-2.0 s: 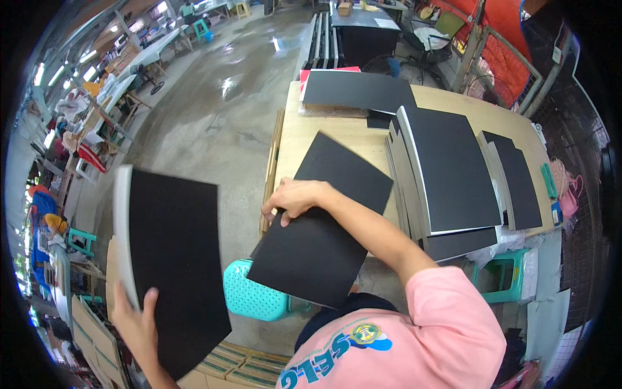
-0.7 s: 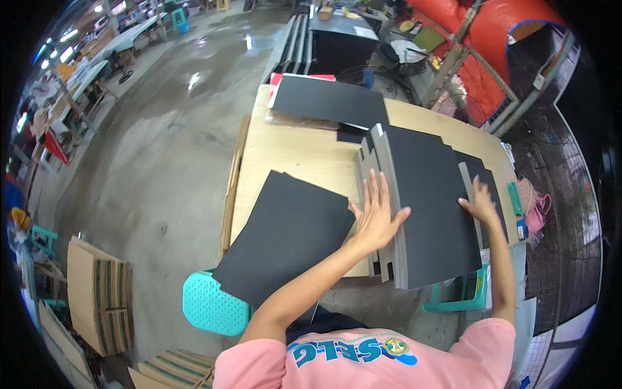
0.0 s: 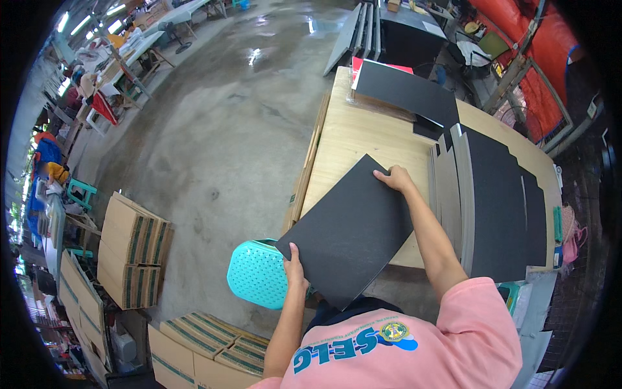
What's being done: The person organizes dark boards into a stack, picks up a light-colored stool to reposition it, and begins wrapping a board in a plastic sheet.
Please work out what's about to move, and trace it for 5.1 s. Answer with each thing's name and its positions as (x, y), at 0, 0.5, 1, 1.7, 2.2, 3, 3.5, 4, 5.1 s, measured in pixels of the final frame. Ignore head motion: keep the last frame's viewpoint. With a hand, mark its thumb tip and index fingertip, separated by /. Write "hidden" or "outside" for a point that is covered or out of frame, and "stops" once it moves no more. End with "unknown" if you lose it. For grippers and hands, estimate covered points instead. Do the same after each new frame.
bundle of black boards: (347, 231) (344, 238) (384, 220) (373, 227) (371, 227) (373, 224) (373, 219) (370, 216) (368, 214)
left hand: (291, 245)/(288, 245) (283, 271)/(258, 264) (332, 299)/(325, 228) (354, 234)/(369, 217) (352, 235)/(369, 215) (353, 237)/(351, 230) (357, 238)/(358, 229) (355, 241)/(352, 233) (354, 240)/(355, 235)
right hand: (372, 174)/(390, 179) (387, 176)/(398, 171) (438, 192)/(426, 164) (368, 256)/(372, 227) (366, 257)/(370, 229) (367, 257)/(372, 231) stops

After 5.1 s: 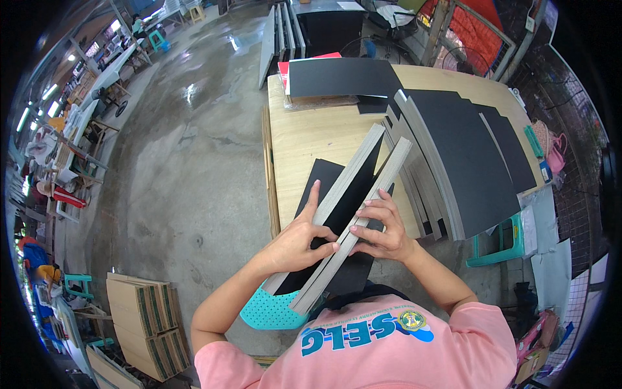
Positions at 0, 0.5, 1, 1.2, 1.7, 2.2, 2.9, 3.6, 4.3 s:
bundle of black boards: (340, 216) (336, 214) (337, 216) (341, 212) (255, 257) (216, 301) (498, 145) (471, 147) (460, 147)
bundle of black boards: (323, 177) (323, 177) (323, 177) (323, 177) (377, 231) (357, 219) (357, 219) (357, 219) (331, 232)
left hand: (336, 245)/(336, 239) (337, 251)/(340, 242) (337, 248)/(337, 238) (341, 245)/(331, 205) (249, 269)/(210, 269) (194, 320)/(153, 327) (473, 132)/(448, 149) (467, 190)/(432, 170) (296, 267)/(286, 270)
right hand: (354, 252)/(353, 231) (352, 252)/(355, 233) (357, 254)/(359, 235) (368, 270)/(374, 239) (322, 260)/(330, 228) (284, 299)/(272, 294) (529, 111)/(524, 114) (497, 129)/(501, 126) (330, 170)/(346, 166)

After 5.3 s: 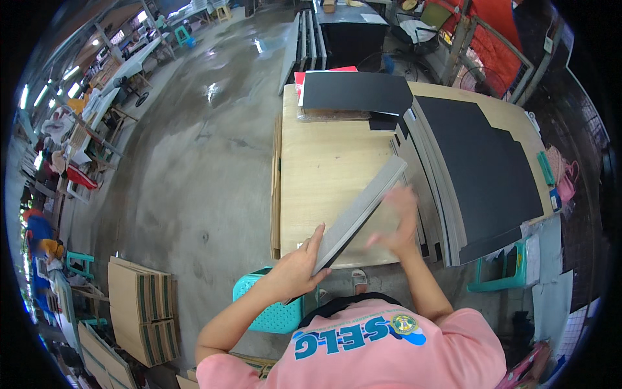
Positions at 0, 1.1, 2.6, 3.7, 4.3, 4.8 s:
bundle of black boards: (358, 216) (339, 230) (334, 220) stops
left hand: (334, 272)/(323, 228) (324, 239)/(335, 220) (327, 251)/(327, 244) (326, 248)/(330, 242) (329, 256)/(329, 251) (316, 244)/(336, 224)
right hand: (370, 232)/(390, 195) (346, 255)/(342, 235) (345, 255)/(345, 237) (346, 255)/(349, 238) stops

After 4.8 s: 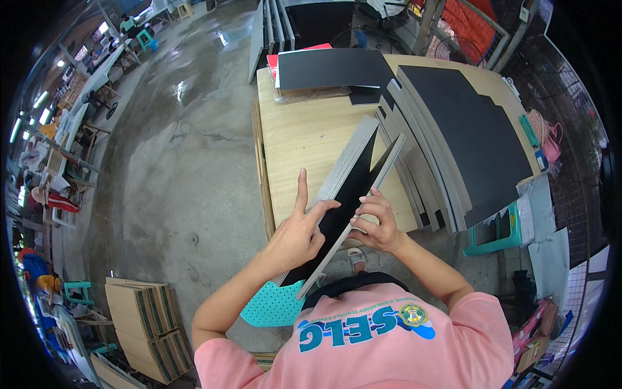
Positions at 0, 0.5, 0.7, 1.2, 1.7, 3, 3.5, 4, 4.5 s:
bundle of black boards: (334, 199) (335, 199) (335, 199) (335, 200) (327, 198) (346, 201) (348, 197) (347, 206) (273, 199)
thin stack of black sheets: (334, 68) (334, 68) (334, 68) (334, 68) (334, 68) (286, 63) outside (371, 75) (367, 73)
left hand: (316, 231)/(333, 207) (333, 240)/(331, 233) (333, 239)/(331, 231) (330, 236)/(334, 204) (314, 222)/(307, 182) (341, 227)/(318, 210) (337, 227)/(315, 206) (325, 227)/(304, 217) (266, 232)/(229, 224)
right hand: (347, 237)/(353, 222) (344, 236)/(351, 220) (344, 236)/(351, 221) (369, 234)/(365, 229) outside (313, 45)/(296, 38) outside (390, 47)/(399, 43) (312, 8)/(313, 0)

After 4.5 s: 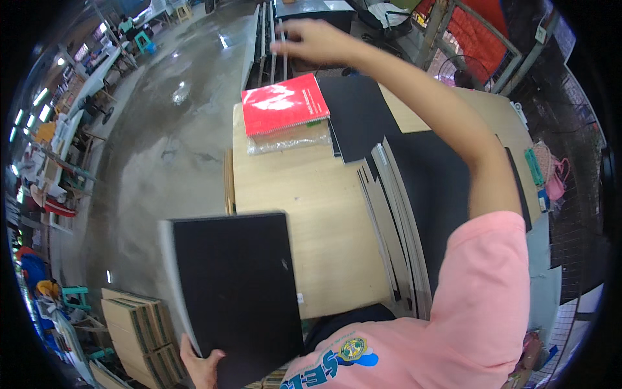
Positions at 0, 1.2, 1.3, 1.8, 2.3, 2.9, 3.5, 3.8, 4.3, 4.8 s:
bundle of black boards: (236, 297) (483, 218) (488, 203) (501, 205) (501, 211) (470, 222) (443, 231) (491, 189) stops
left hand: (225, 344)/(196, 323) (455, 299)/(430, 287) (430, 281)/(417, 271) (361, 199)/(370, 174) (360, 176)/(381, 153) (425, 201)/(398, 165) (431, 242)/(421, 220) (531, 348)/(557, 318) (505, 303)/(508, 288) (526, 261)/(535, 242)
right hand: (280, 53)/(285, 35) (521, 220)/(524, 210) (518, 220)/(521, 209) (521, 224)/(521, 211) (521, 225)/(522, 211) (513, 223)/(520, 209) (510, 306)/(503, 298) (421, 363)/(421, 364) (479, 310)/(477, 308) (497, 296)/(492, 300)

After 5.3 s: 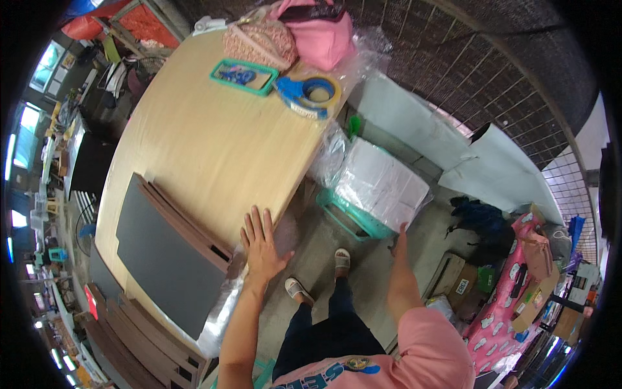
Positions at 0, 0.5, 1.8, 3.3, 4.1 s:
turquoise perforated stool: (262, 371) (262, 371) (262, 371) (264, 369) (308, 335)
green stool with plastic sheets: (374, 193) (378, 224) hidden hidden (335, 261)
left hand: (289, 254)/(265, 211) (293, 246)/(269, 206) outside outside/(271, 380) (259, 344)/(258, 345)
right hand: (404, 222)/(398, 229) (391, 260)/(388, 257) outside (111, 388)/(73, 357) (320, 293)/(323, 293)

